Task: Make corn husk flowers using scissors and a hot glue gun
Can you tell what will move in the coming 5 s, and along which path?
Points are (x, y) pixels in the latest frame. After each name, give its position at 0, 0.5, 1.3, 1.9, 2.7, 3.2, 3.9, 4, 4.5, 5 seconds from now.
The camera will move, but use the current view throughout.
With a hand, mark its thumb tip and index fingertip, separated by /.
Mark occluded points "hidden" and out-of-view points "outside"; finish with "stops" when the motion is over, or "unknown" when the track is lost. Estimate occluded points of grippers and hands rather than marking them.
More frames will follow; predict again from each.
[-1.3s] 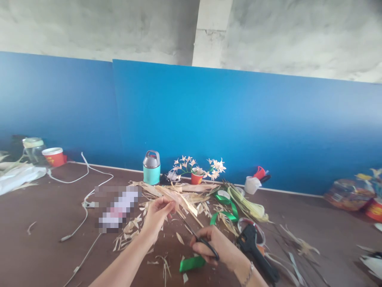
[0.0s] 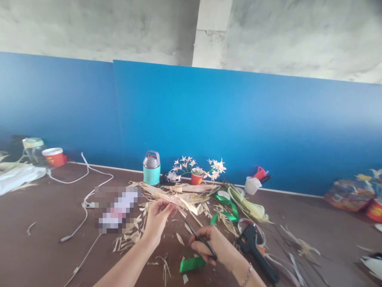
black-handled scissors: (195, 236) (195, 235) (195, 235) (204, 217) (220, 211) stops
broad dried corn husk: (176, 200) (174, 200) (174, 198) (168, 190) (201, 201) (200, 202) stops
left hand: (176, 203)/(174, 208) (175, 204)/(173, 207) (176, 205)/(174, 210) (168, 200)/(164, 205) (164, 206)/(170, 205) (170, 217)/(174, 220) (164, 207)/(168, 207) (165, 209)/(171, 210) (163, 205)/(168, 206) (169, 213)/(171, 221)
right hand: (190, 247)/(191, 249) (189, 246)/(191, 249) (189, 247)/(191, 248) (197, 222)/(197, 220) (210, 213)/(214, 207) stops

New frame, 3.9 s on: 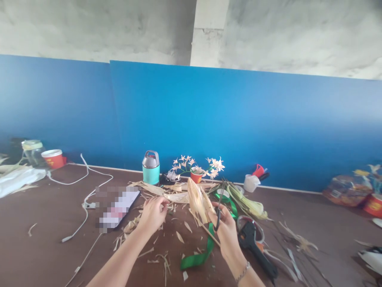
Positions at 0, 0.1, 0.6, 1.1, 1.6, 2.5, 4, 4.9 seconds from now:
black-handled scissors: (218, 208) (219, 208) (218, 208) (218, 208) (218, 207) (218, 208) (211, 213) (209, 214)
broad dried corn husk: (199, 201) (199, 201) (198, 201) (198, 201) (198, 201) (198, 203) (186, 205) (180, 204)
left hand: (164, 206)/(168, 206) (165, 208)/(171, 208) (163, 204)/(168, 205) (169, 212)/(171, 219) (167, 205)/(172, 206) (178, 219)/(177, 224) (189, 215)/(183, 200) (184, 210)/(184, 209)
right hand: (208, 211)/(211, 206) (209, 211)/(211, 206) (209, 210)/(212, 206) (208, 211)/(211, 207) (208, 210)/(211, 206) (208, 211)/(211, 206) (199, 218)/(203, 209) (197, 217)/(202, 210)

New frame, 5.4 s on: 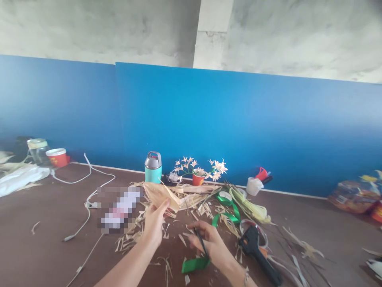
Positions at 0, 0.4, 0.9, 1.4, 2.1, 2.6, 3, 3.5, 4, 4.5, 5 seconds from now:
black-handled scissors: (198, 234) (205, 218) (210, 215) (193, 231) (195, 228) (195, 228) (195, 228) (195, 230) (195, 232) (196, 234) (198, 238)
broad dried corn husk: (162, 197) (180, 223) (182, 207) (168, 198) (175, 204) (175, 204) (175, 204) (174, 203) (174, 202) (174, 203) (175, 206)
left hand: (171, 201)/(169, 202) (186, 219)/(189, 215) (189, 219)/(194, 211) (174, 200)/(172, 196) (182, 207)/(181, 205) (183, 207)/(182, 205) (181, 206)/(180, 205) (182, 207)/(181, 206) (181, 208)/(180, 204) (179, 211)/(179, 204) (178, 215)/(179, 208)
right hand: (190, 234)/(190, 230) (199, 228)/(197, 222) (198, 224)/(202, 212) (188, 241)/(186, 234) (190, 237)/(188, 234) (192, 235)/(189, 233) (191, 235)/(188, 234) (190, 235)/(188, 236) (189, 238)/(188, 240) (190, 243)/(190, 244) (196, 249)/(194, 251)

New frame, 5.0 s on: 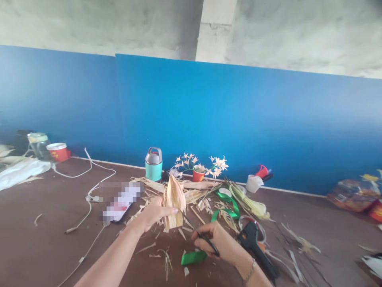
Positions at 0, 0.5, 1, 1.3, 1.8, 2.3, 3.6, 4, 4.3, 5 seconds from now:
black-handled scissors: (197, 233) (197, 233) (196, 234) (196, 234) (197, 233) (197, 231) (196, 229) (196, 229) (197, 229) (201, 219)
left hand: (178, 210)/(179, 203) (177, 206)/(178, 203) (177, 201)/(178, 199) stops
right hand: (195, 242)/(194, 244) (196, 244)/(194, 244) (195, 247)/(191, 244) (195, 247)/(191, 244) (195, 244)/(192, 245) (191, 242)/(191, 241) (189, 237)/(189, 237) (188, 238)/(190, 237) (188, 237)/(190, 238) (195, 226)/(194, 225)

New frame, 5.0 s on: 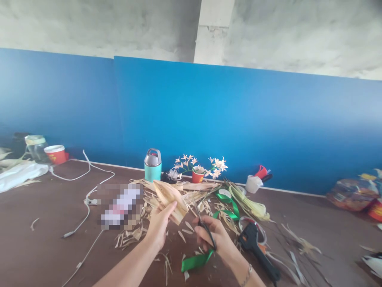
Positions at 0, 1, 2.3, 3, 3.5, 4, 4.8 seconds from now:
black-handled scissors: (201, 221) (198, 234) (200, 234) (201, 235) (200, 233) (194, 233) (195, 231)
left hand: (177, 201)/(177, 201) (177, 203)/(178, 202) (180, 208)/(182, 205) (181, 208)/(183, 206) (178, 202)/(178, 205) (177, 201)/(175, 202) (179, 202)/(180, 210)
right hand: (195, 228)/(194, 227) (194, 243)/(192, 244) (200, 245)/(199, 250) (200, 246)/(199, 249) (197, 242)/(195, 243) (187, 243)/(188, 243) (187, 237)/(189, 239)

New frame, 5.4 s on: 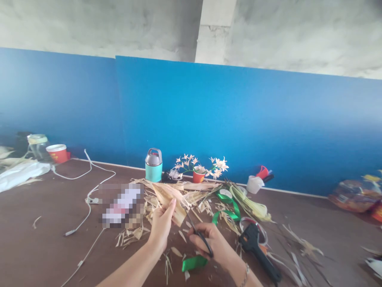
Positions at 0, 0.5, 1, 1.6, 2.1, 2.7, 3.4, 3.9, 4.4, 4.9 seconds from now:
black-handled scissors: (195, 230) (195, 231) (195, 233) (196, 235) (197, 236) (196, 243) stops
right hand: (187, 237)/(190, 239) (187, 239)/(190, 241) (188, 241)/(190, 241) (189, 244)/(191, 244) (193, 246)/(194, 248) (194, 255)/(191, 254) stops

